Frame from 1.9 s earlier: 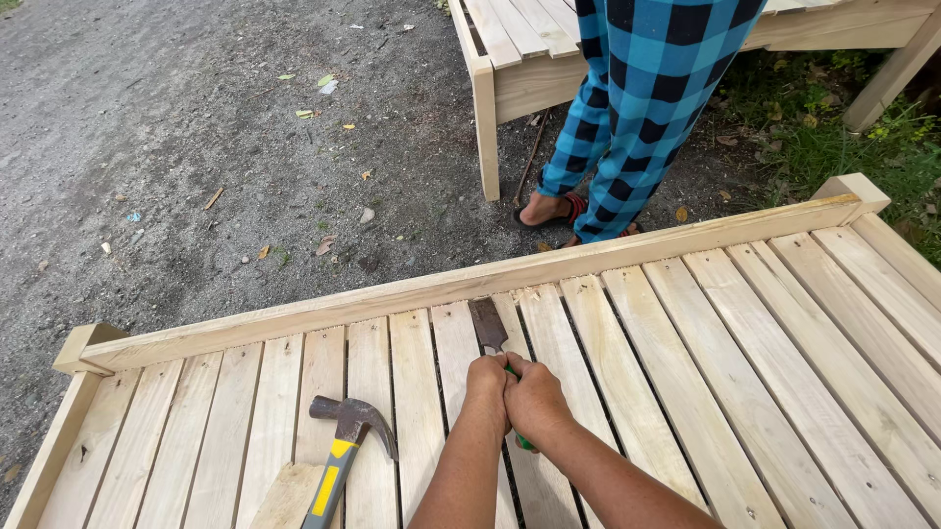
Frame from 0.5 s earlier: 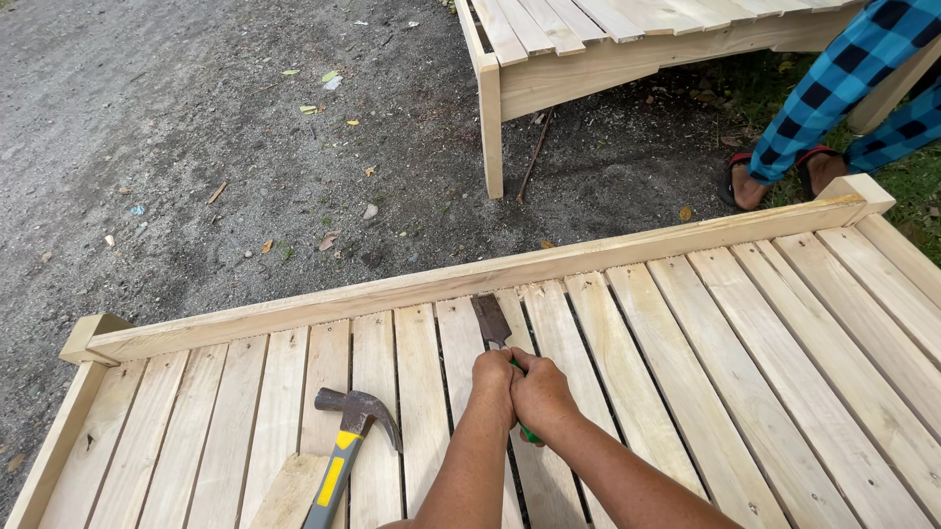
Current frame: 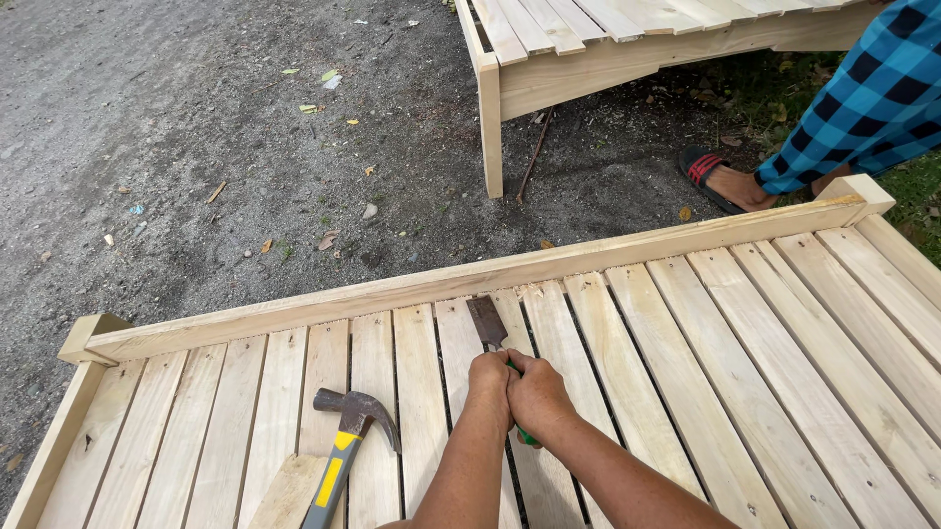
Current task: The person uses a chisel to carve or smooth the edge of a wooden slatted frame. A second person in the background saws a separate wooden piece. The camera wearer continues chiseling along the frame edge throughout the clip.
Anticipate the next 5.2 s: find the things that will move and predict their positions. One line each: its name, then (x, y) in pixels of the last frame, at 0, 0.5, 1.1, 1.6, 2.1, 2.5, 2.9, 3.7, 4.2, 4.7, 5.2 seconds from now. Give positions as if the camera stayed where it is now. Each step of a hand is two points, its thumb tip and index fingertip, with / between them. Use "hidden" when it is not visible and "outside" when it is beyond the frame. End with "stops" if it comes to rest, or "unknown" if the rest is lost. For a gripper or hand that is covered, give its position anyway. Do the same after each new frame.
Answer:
left hand: (500, 350)/(514, 359) (497, 351)/(511, 359) (484, 357)/(498, 369) (482, 356)/(504, 361) (490, 346)/(497, 363) (500, 352)/(515, 370) (496, 366)/(482, 350) (494, 361)/(484, 342) (499, 358)/(489, 341) (498, 351)/(487, 335) (511, 357)/(501, 342)
right hand: (508, 366)/(509, 350) (509, 367)/(506, 352) (493, 375)/(494, 368) (483, 376)/(486, 368) (498, 374)/(502, 350) (507, 379)/(514, 351) (501, 385)/(510, 358) (496, 382)/(501, 357) (504, 380)/(510, 358) (495, 374)/(502, 356) (525, 375)/(525, 359)

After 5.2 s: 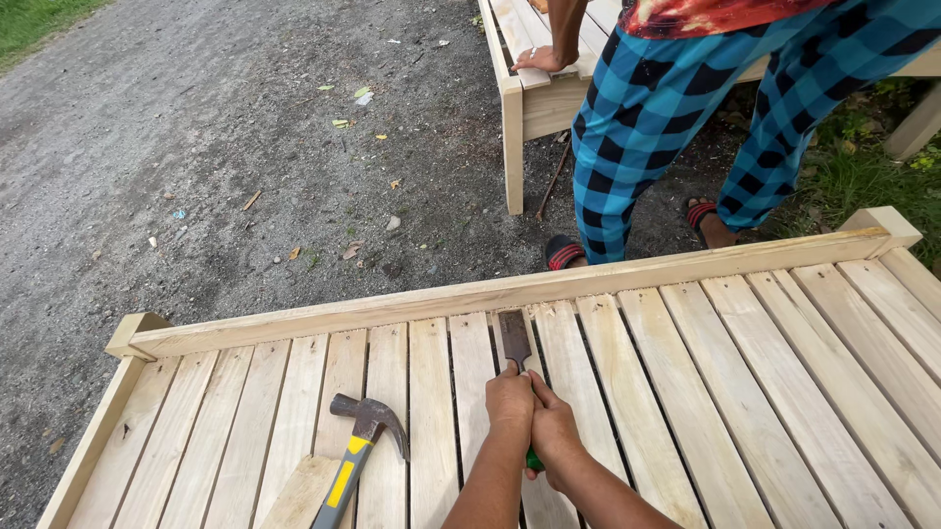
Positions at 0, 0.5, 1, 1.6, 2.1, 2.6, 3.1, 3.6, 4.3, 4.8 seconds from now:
green-handled chisel: (520, 366) (518, 361) (519, 359) (522, 359) (527, 359) (524, 362) (518, 363) (524, 365) (597, 351) (640, 351)
left hand: (522, 374)/(513, 358) (519, 364)/(513, 357) (521, 363)/(516, 361) (525, 359)/(517, 358) (521, 355)/(534, 373) (519, 360)/(524, 377) (514, 362)/(519, 381) (526, 374)/(515, 361) (597, 358)/(586, 343) (640, 359)/(625, 346)
right hand: (534, 392)/(535, 376) (531, 378)/(529, 368) (534, 381)/(536, 370) (532, 377)/(536, 362) (546, 382)/(546, 362) (541, 383)/(539, 366) (530, 393)/(540, 376) (539, 388)/(540, 372) (618, 375)/(613, 352) (667, 373)/(657, 360)

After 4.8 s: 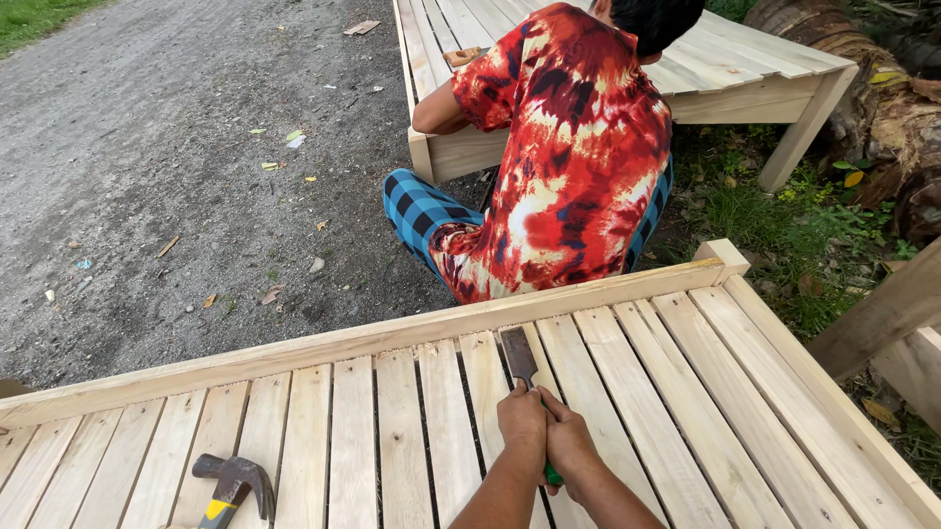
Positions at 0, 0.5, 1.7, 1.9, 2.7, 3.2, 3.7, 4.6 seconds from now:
left hand: (532, 391)/(521, 379) (522, 390)/(516, 379) (532, 391)/(521, 377) (531, 391)/(520, 378) (542, 388)/(554, 401) (540, 376)/(551, 396) (538, 354)/(545, 374) (541, 369)/(551, 388)

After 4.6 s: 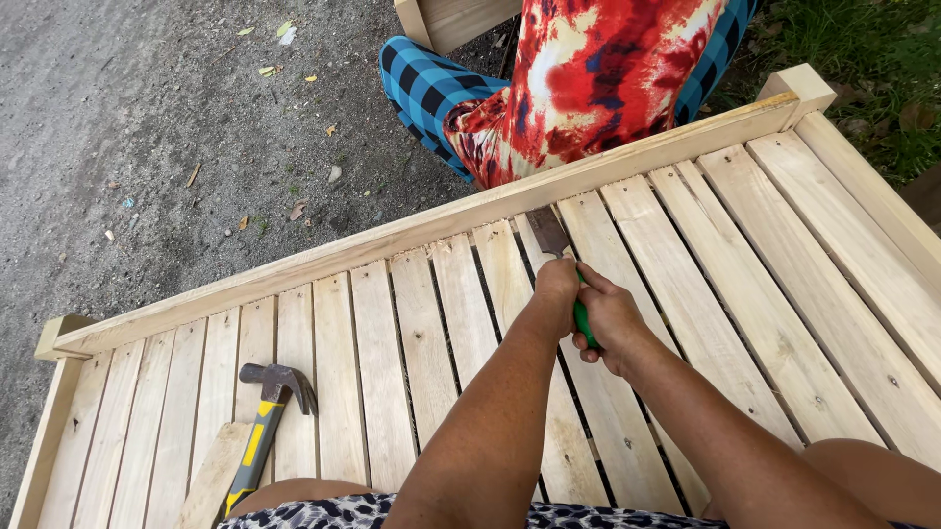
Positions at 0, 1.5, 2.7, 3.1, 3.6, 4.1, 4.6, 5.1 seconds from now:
left hand: (568, 255)/(581, 273) (580, 249)/(589, 267) (572, 251)/(580, 271) (575, 257)/(582, 276) (569, 260)/(576, 279) (565, 268)/(570, 288) (574, 259)/(580, 278) (567, 258)/(575, 278)
right hand: (584, 291)/(578, 265) (598, 286)/(583, 270) (584, 293)/(576, 274) (584, 292)/(573, 275) (582, 298)/(574, 283) (571, 304)/(562, 283) (581, 297)/(571, 282) (576, 298)/(563, 279)

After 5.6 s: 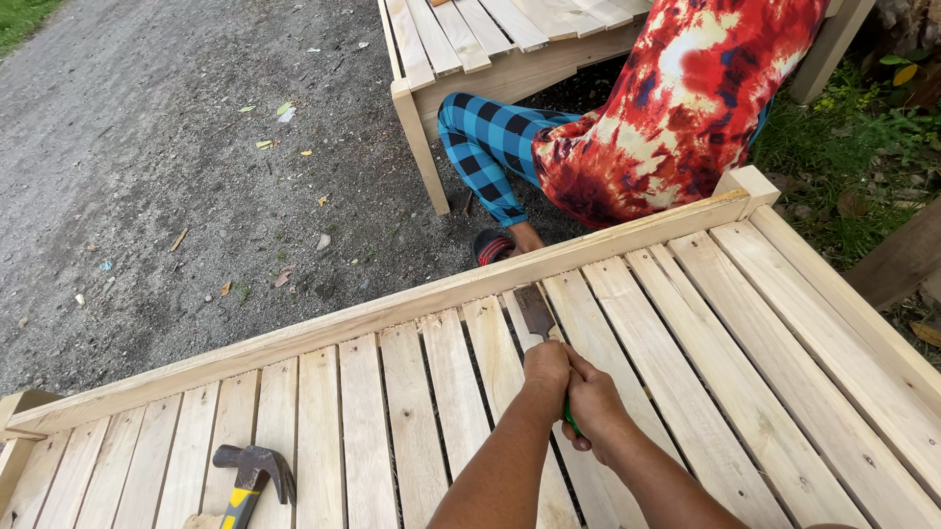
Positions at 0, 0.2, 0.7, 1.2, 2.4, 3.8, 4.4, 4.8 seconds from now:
green-handled chisel: (545, 336) (573, 330) (572, 329) (564, 330) (575, 327) (583, 323) (589, 320) (594, 322)
left hand: (556, 335)/(565, 355) (582, 329)/(588, 350) (580, 329)/(587, 349) (571, 328)/(583, 348) (584, 331)/(591, 350) (588, 327)/(596, 345) (598, 326)/(603, 344) (602, 326)/(607, 345)
right hand: (574, 370)/(562, 350) (600, 362)/(586, 342) (598, 362)/(586, 341) (589, 367)/(578, 341) (602, 360)/(590, 345) (610, 361)/(596, 344) (623, 355)/(603, 338) (629, 356)/(606, 340)

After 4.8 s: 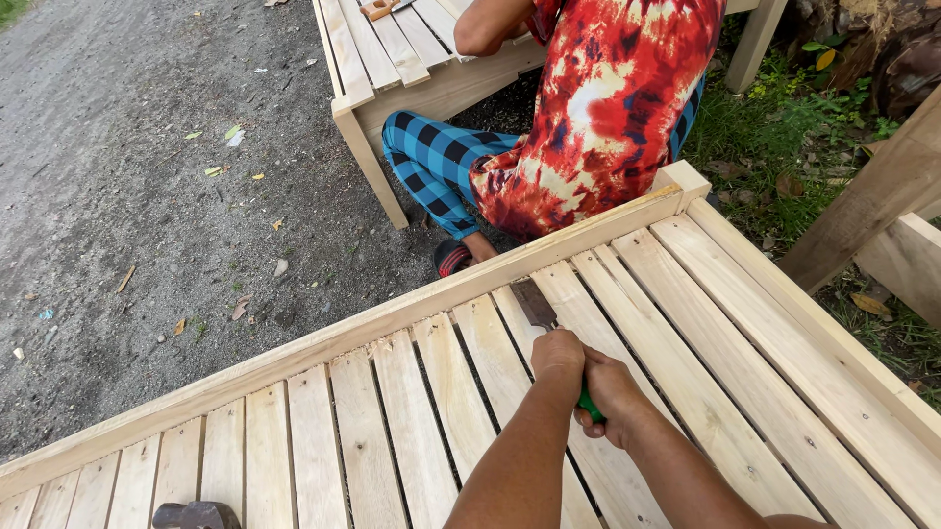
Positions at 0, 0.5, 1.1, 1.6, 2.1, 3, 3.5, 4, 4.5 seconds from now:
green-handled chisel: (548, 328) (548, 330) (539, 334) (535, 332) (528, 338) (530, 338) (534, 340) (523, 344) (521, 342)
left hand: (559, 330)/(567, 348) (557, 328)/(566, 348) (551, 331)/(558, 350) (545, 332)/(554, 350) (536, 336)/(548, 353) (538, 337)/(550, 352) (548, 340)/(555, 356) (532, 341)/(548, 362) (527, 339)/(545, 359)
right hand: (581, 361)/(559, 346) (581, 359)/(563, 346) (567, 364)/(554, 353) (560, 365)/(544, 346) (552, 371)/(545, 354) (553, 375)/(542, 354) (564, 380)/(545, 351) (546, 377)/(539, 353) (543, 372)/(538, 348)

